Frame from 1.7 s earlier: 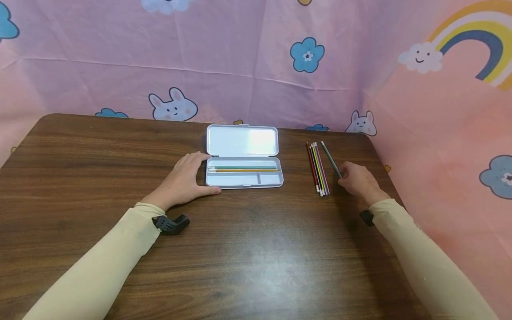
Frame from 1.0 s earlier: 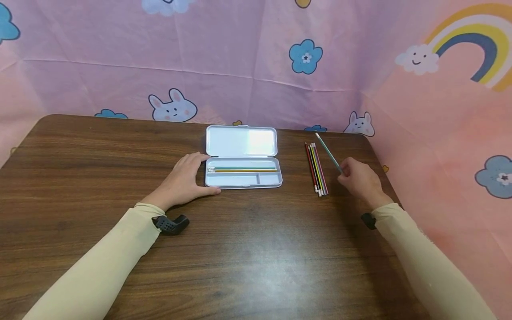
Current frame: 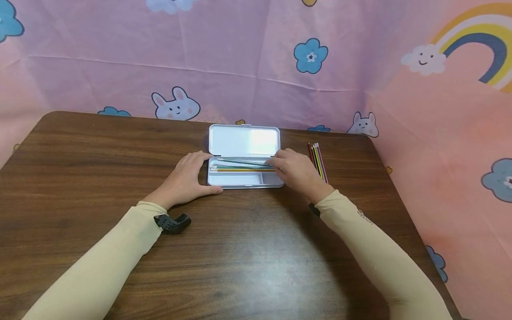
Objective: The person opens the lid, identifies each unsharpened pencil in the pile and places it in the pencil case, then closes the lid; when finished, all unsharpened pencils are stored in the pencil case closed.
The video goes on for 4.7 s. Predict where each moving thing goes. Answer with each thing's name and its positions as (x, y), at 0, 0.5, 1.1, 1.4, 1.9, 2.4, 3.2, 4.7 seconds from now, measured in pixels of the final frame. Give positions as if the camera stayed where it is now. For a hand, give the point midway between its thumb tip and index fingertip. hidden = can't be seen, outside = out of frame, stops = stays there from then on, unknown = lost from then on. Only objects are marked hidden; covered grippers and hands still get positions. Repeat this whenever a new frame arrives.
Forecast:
right hand: (261, 166) (254, 163) (253, 163) (253, 164) (254, 163) (276, 157) (319, 170) (326, 177)

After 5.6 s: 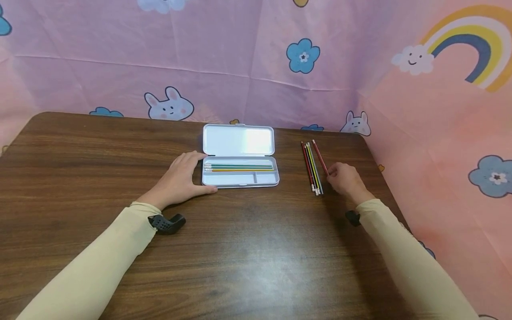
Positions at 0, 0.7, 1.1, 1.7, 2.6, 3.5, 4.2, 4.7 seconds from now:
pink unsharpened pencil: (322, 159) (280, 143) (241, 165) stops
right hand: (321, 175) (291, 158) (257, 166) (247, 161) (249, 163) (313, 168) (313, 174) (322, 181)

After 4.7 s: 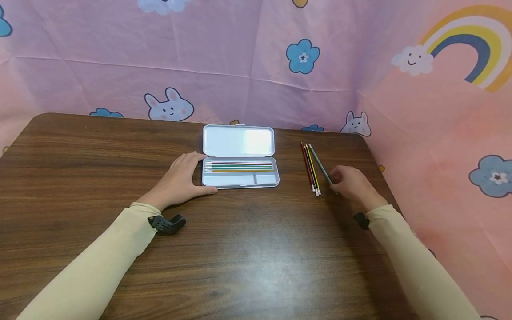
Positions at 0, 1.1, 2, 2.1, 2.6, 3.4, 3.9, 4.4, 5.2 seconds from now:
teal unsharpened pencil: (322, 166) (324, 164) (263, 147) (251, 152) (239, 165) stops
right hand: (322, 181) (328, 181) (281, 160) (270, 160) (253, 161) (251, 163) (259, 151) (266, 159) (264, 158)

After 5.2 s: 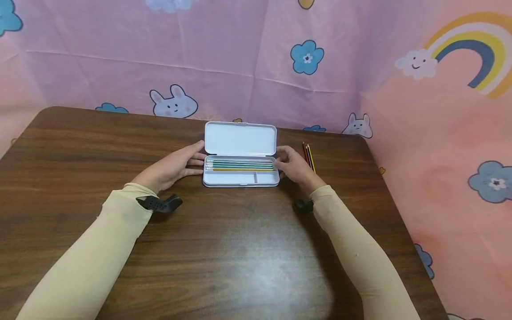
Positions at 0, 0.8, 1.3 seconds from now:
left hand: (196, 144) (201, 149) (203, 162)

